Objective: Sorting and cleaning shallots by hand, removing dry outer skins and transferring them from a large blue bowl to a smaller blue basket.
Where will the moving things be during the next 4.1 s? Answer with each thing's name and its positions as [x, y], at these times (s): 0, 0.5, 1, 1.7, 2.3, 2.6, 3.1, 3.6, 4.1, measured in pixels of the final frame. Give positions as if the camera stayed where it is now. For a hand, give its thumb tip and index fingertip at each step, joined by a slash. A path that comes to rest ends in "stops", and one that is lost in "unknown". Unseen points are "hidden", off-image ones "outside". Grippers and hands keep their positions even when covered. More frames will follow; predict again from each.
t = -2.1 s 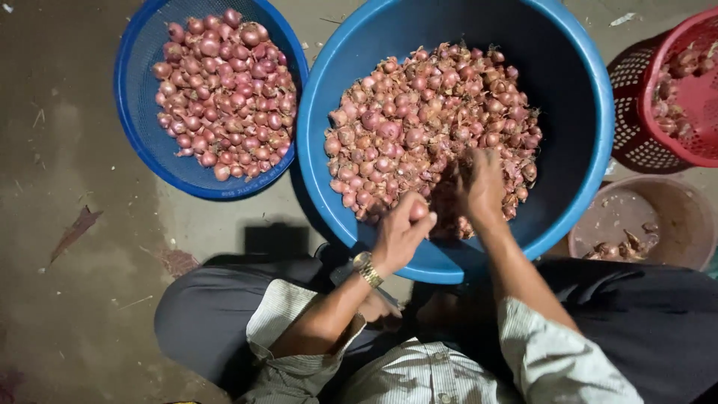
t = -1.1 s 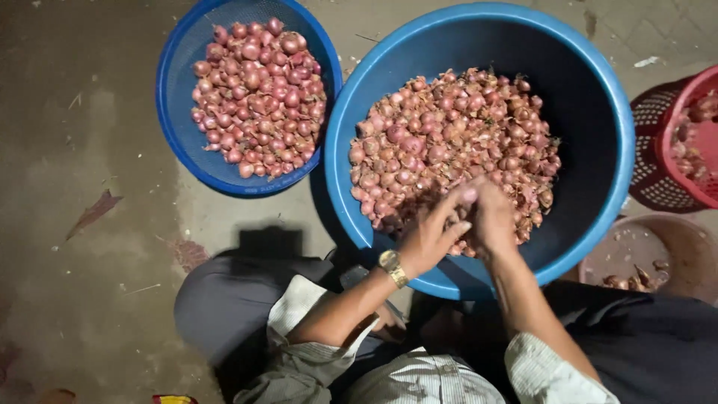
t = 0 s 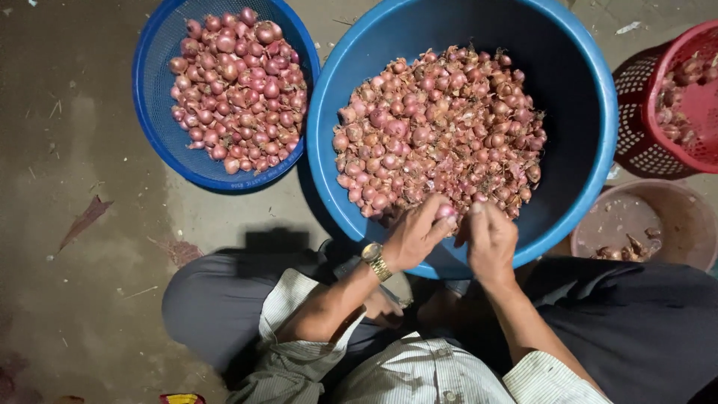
purple-pink shallot: [447, 212] [434, 223] hidden hidden hidden hidden hidden hidden hidden
left hand: [458, 220]/[456, 209] [451, 231]/[444, 225] [229, 107]/[259, 123] [378, 183]/[380, 174] [420, 211]/[418, 195] [444, 225]/[440, 197] [433, 215]/[448, 217] [446, 227]/[444, 195] [435, 228]/[434, 185]
right hand: [474, 204]/[460, 233] [436, 217]/[434, 229] [461, 221]/[474, 214] [449, 229]/[439, 211] [447, 190]/[441, 193] [451, 192]/[440, 220] [459, 206]/[437, 240] [445, 207]/[440, 209] [428, 214]/[428, 222]

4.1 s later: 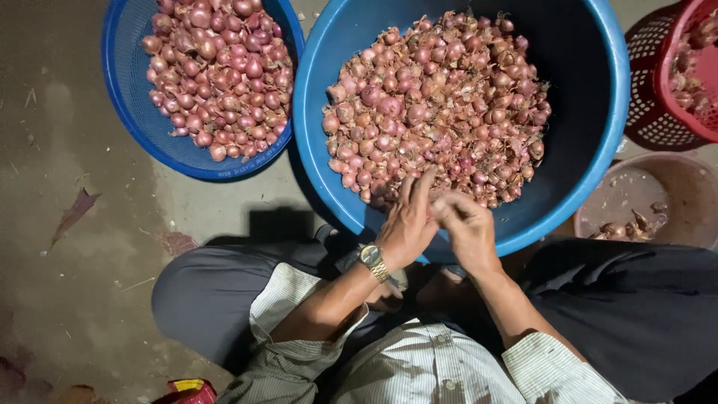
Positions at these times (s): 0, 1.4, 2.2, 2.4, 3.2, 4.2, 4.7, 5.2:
small red shallot: hidden hidden [432, 191] [437, 186] [437, 198] [426, 188] [401, 178] [376, 168]
left hand: [437, 213]/[435, 168] [391, 168]/[387, 168] [439, 201]/[435, 187] [433, 201]/[432, 181] [437, 187]/[440, 182] [433, 191]/[428, 184] [378, 151]/[395, 154] [393, 157]/[397, 155]
right hand: [429, 200]/[429, 209] [438, 194]/[438, 192] [452, 171]/[442, 185] [430, 199]/[436, 182] [445, 177]/[442, 186] [434, 178]/[435, 183] [439, 209]/[433, 199] [437, 201]/[438, 198]

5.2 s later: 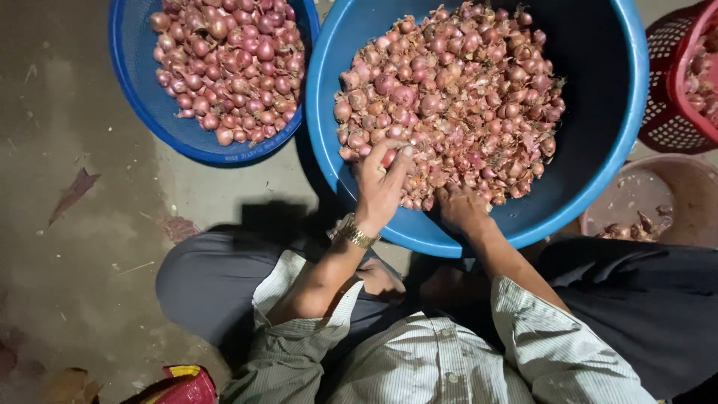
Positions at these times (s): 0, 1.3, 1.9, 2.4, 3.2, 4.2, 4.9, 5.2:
small red shallot: [388, 158] [428, 179] [426, 184] [428, 185] [422, 183] hidden hidden hidden
shallot with dry brown skin: hidden [456, 196] [454, 184] [450, 170] hidden hidden hidden hidden
left hand: [406, 148]/[410, 147] [443, 188]/[444, 169] [449, 182]/[450, 174] [449, 185]/[443, 175] [441, 182]/[437, 178] [315, 90]/[310, 67] [377, 158]/[382, 146] [431, 187]/[427, 167]
right hand: [442, 197]/[443, 194] [460, 167]/[451, 163] [465, 163]/[461, 173] [460, 171]/[449, 175] [717, 90]/[700, 102] [460, 190]/[451, 190] [415, 217]/[419, 195] [446, 172]/[453, 173]

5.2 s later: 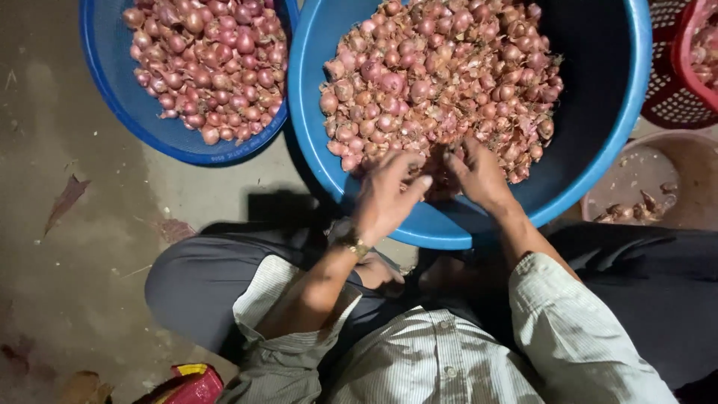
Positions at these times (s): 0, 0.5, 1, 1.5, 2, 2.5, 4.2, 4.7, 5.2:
large copper-pink shallot: hidden [451, 171] [444, 176] [440, 171] [376, 149] [314, 129] hidden hidden hidden
left hand: [429, 179]/[424, 159] [443, 181]/[436, 150] [438, 172]/[452, 143] [449, 182]/[452, 158] [388, 140]/[394, 141] [281, 97]/[313, 120] [319, 115]/[309, 101] [435, 186]/[424, 175] [423, 188]/[415, 183]
right hand: [444, 162]/[452, 162] [433, 189]/[449, 174] [437, 180]/[448, 187] [460, 162]/[454, 186] [502, 150]/[506, 150] [468, 223]/[466, 182] [578, 303]/[504, 267] unknown

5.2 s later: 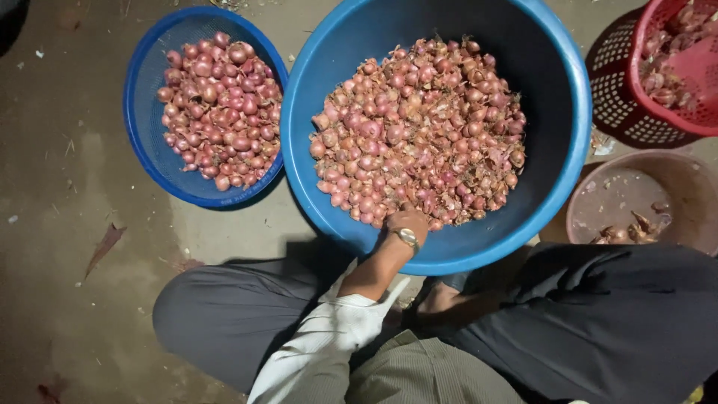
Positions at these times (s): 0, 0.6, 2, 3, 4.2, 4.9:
small brownish-pink shallot: hidden hidden hidden [432, 212] [455, 198] [419, 218]
left hand: [418, 221]/[411, 217] [421, 170]/[434, 166] [401, 220]/[389, 217] [435, 220]/[430, 189] [410, 208]/[406, 188] [429, 225]/[422, 199]
right hand: [592, 372]/[585, 377] [453, 182]/[442, 174] [465, 171]/[454, 188] [436, 191]/[427, 196] [483, 173]/[445, 181] [421, 199]/[420, 210]

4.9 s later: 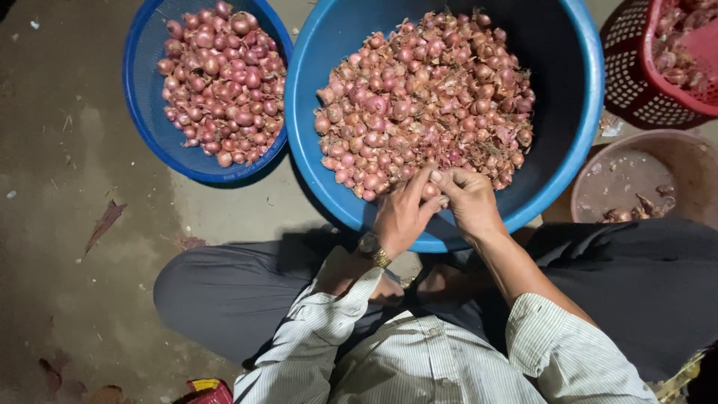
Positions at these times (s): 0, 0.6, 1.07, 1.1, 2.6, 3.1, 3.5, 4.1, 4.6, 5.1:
small brownish-pink shallot: [431, 192] [407, 188] hidden hidden hidden hidden hidden hidden hidden hidden
large pink shallot: hidden hidden hidden hidden [419, 192] [412, 180] [412, 178] [413, 182] hidden hidden
left hand: [441, 199]/[435, 172] [399, 163]/[418, 153] [242, 102]/[220, 82] [233, 104]/[217, 80] [407, 207]/[411, 174] [415, 186]/[424, 164] [423, 189]/[421, 157] [422, 193]/[422, 164] [361, 144]/[374, 145] [301, 125]/[310, 122]
right hand: [433, 173]/[432, 185] [411, 182]/[410, 184] [423, 218]/[415, 203] [415, 241]/[402, 229] [411, 207]/[429, 210] [420, 178]/[423, 188] [421, 167]/[425, 190] [418, 171]/[423, 195] [610, 119]/[597, 149] [539, 162]/[531, 157]

